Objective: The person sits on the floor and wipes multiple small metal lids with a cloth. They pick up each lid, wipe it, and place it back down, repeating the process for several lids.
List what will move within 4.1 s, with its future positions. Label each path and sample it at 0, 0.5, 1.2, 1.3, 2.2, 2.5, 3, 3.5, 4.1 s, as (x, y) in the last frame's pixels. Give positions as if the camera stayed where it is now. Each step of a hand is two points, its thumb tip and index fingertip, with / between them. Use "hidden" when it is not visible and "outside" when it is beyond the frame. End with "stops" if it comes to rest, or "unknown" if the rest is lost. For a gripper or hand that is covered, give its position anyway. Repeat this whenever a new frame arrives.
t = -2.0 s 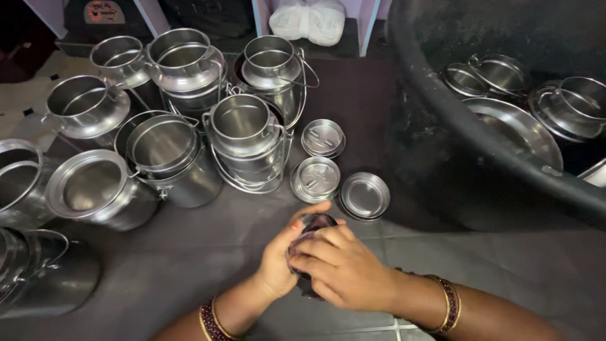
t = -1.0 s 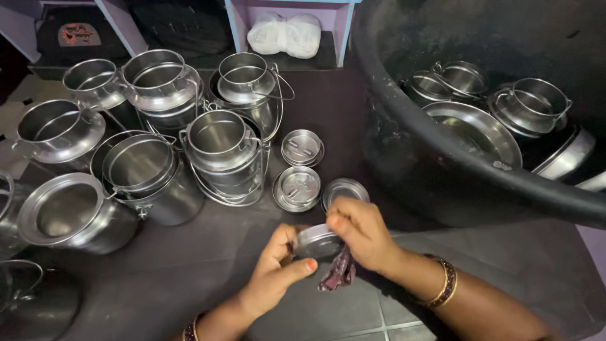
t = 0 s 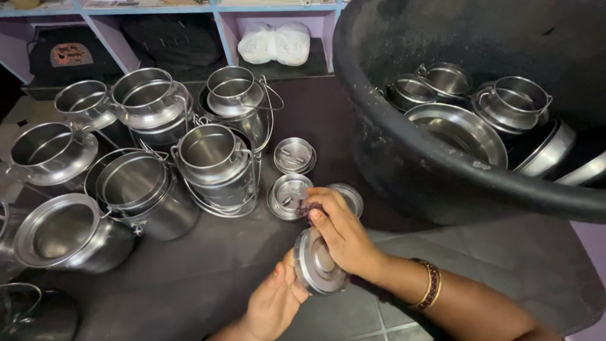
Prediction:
maroon patterned cloth: (312, 208) (273, 231) (372, 213) (375, 216) (397, 246) (404, 255) hidden hidden hidden
small round steel lid: (319, 260) (295, 235) (316, 272) (328, 266) (318, 238) hidden hidden hidden hidden
stack of shallow steel lids: (345, 201) (345, 201) (345, 201) (345, 201) (329, 233) (323, 233) (340, 206) (330, 176) (328, 166)
left hand: (277, 262)/(316, 241) (227, 236)/(271, 225) (314, 289)/(315, 271) (323, 301)/(330, 286) (299, 261)/(295, 252) (305, 268)/(300, 252) (321, 279)/(318, 235) (319, 263)/(303, 220) (319, 259)/(302, 217)
right hand: (314, 211)/(306, 203) (285, 301)/(270, 287) (348, 211)/(360, 214) (351, 220)/(369, 219) (344, 266)/(354, 263) (340, 271)/(336, 256) (363, 241)/(354, 227) (350, 209)/(345, 202) (329, 198)/(326, 177)

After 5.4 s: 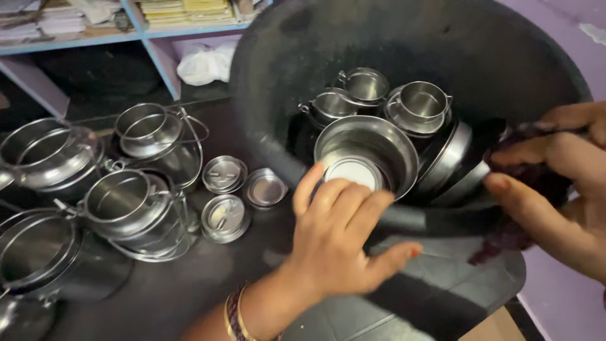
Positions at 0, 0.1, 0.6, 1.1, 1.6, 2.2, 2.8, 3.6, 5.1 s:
maroon patterned cloth: (521, 194) (534, 216) (511, 244) (411, 222) (441, 171) (467, 337) (228, 259) hidden (190, 303)
flat round steel lid: (352, 177) (352, 177) (352, 177) (354, 194) (362, 110) (348, 335) (185, 323) (193, 323) (136, 329)
left hand: (420, 249)/(388, 195) (414, 265)/(385, 217) (390, 315)/(372, 275) (381, 289)/(383, 286) (371, 271)/(355, 223) (339, 233)/(353, 185) (210, 296)/(217, 301) (175, 291)/(209, 276) (105, 323)/(166, 267)
right hand: (497, 178)/(511, 157) (477, 170)/(500, 156) (450, 189)/(411, 175) (367, 179)/(353, 170) (416, 103)/(420, 83) (417, 279)/(436, 242) (218, 243)/(216, 216) (182, 313)/(165, 290) (210, 321)/(182, 312)

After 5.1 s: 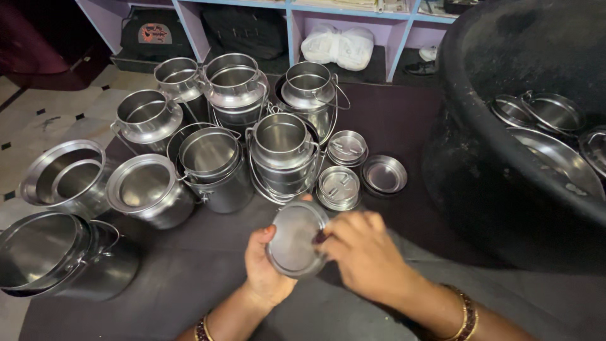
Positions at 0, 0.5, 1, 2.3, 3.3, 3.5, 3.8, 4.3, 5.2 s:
maroon patterned cloth: (322, 239) (305, 261) (332, 256) (309, 253) (339, 201) (345, 197) (327, 219) (365, 239) (323, 210)
flat round steel lid: (298, 239) (326, 249) (308, 253) (302, 247) (330, 250) (332, 257) (338, 258) (348, 260) (325, 229)
left hand: (264, 226)/(308, 202) (299, 229)/(338, 219) (283, 232)/(320, 208) (273, 215)/(319, 205) (329, 257)/(337, 239) (349, 290)/(352, 261) (345, 290)/(346, 274) (359, 296)/(351, 274) (302, 236)/(324, 237)
right hand: (333, 260)/(317, 242) (315, 271)/(308, 255) (340, 256)/(342, 238) (321, 297)/(330, 271) (332, 233)/(326, 205) (333, 238)/(328, 221) (324, 271)/(321, 254) (356, 206)/(354, 217) (314, 266)/(311, 228)

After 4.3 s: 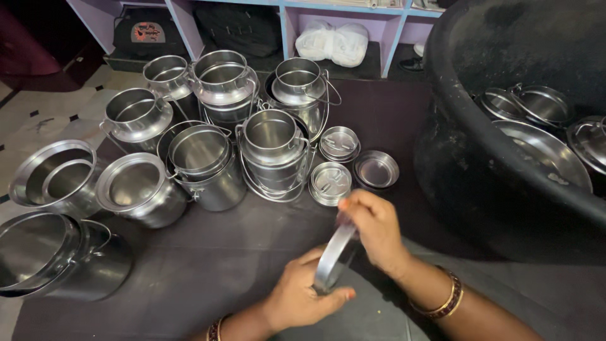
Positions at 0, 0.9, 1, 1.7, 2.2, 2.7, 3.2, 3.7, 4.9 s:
maroon patterned cloth: (352, 235) (309, 206) (300, 212) (326, 243) (308, 255) (295, 259) (328, 252) (320, 246) (310, 237)
flat round steel lid: (335, 256) (313, 225) (309, 223) (306, 232) (294, 242) (314, 260) (311, 248) (312, 256) (298, 245)
left hand: (346, 291)/(339, 270) (290, 233)/(312, 234) (275, 231)/(303, 226) (285, 232)/(307, 224) (263, 228)/(300, 199) (287, 232)/(325, 220) (311, 276)/(310, 209) (296, 255)/(325, 219) (279, 235)/(305, 206)
right hand: (343, 202)/(341, 213) (300, 262)/(297, 225) (297, 271)/(291, 233) (310, 261)/(330, 241) (328, 276)/(318, 272) (314, 270)/(301, 254) (322, 253)/(322, 237) (320, 266)/(314, 257) (321, 245)/(322, 240)

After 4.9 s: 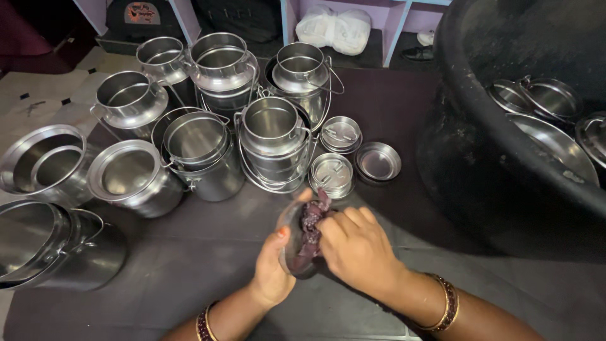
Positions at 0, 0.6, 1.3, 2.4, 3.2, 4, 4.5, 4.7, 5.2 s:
maroon patterned cloth: (312, 229) (299, 257) (304, 263) (341, 201) hidden hidden hidden hidden outside
stack of shallow steel lids: (377, 162) (377, 162) (377, 162) (377, 162) (390, 178) (380, 203) (376, 164) stops
flat round steel lid: (299, 238) (300, 237) hidden (294, 225) (340, 229) hidden hidden hidden hidden
left hand: (281, 227)/(308, 198) (268, 217)/(298, 194) (320, 257)/(323, 226) (261, 204)/(278, 203) (313, 255)/(315, 223) (315, 254)/(312, 221) (321, 253)/(320, 224) (360, 256)/(368, 216) (571, 235)/(558, 188)
right hand: (323, 238)/(325, 233) (304, 284)/(297, 259) (303, 305)/(295, 260) (349, 226)/(347, 216) (382, 199)/(386, 193) (381, 232)/(380, 235) (382, 196)/(382, 188) (415, 234)/(414, 211) outside

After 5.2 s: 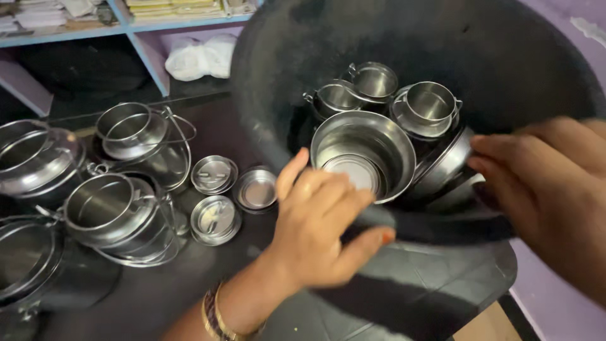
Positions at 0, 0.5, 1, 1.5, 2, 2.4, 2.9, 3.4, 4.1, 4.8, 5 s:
maroon patterned cloth: (485, 194) (427, 196) (398, 197) (449, 157) (408, 273) (292, 293) (267, 263) outside outside (168, 328) (170, 295)
wide flat steel lid: (349, 176) (349, 176) (357, 185) (377, 109) (274, 266) (214, 322) (185, 322) hidden hidden (150, 306) (150, 321)
left hand: (390, 237)/(369, 195) (382, 316)/(366, 281) (378, 279)/(385, 280) (385, 278)/(367, 231) (312, 299)/(307, 278) outside/(246, 328) (226, 337)/(217, 332) (221, 335)/(214, 303) outside (92, 307)/(155, 286) (95, 307)/(155, 279)
right hand: (473, 163)/(477, 140) (392, 173)/(391, 173) (371, 173)/(368, 163) (420, 95)/(434, 81) (406, 208)/(419, 196) (257, 268)/(273, 264) (269, 251)/(252, 235) outside outside outside (182, 320)/(168, 308)

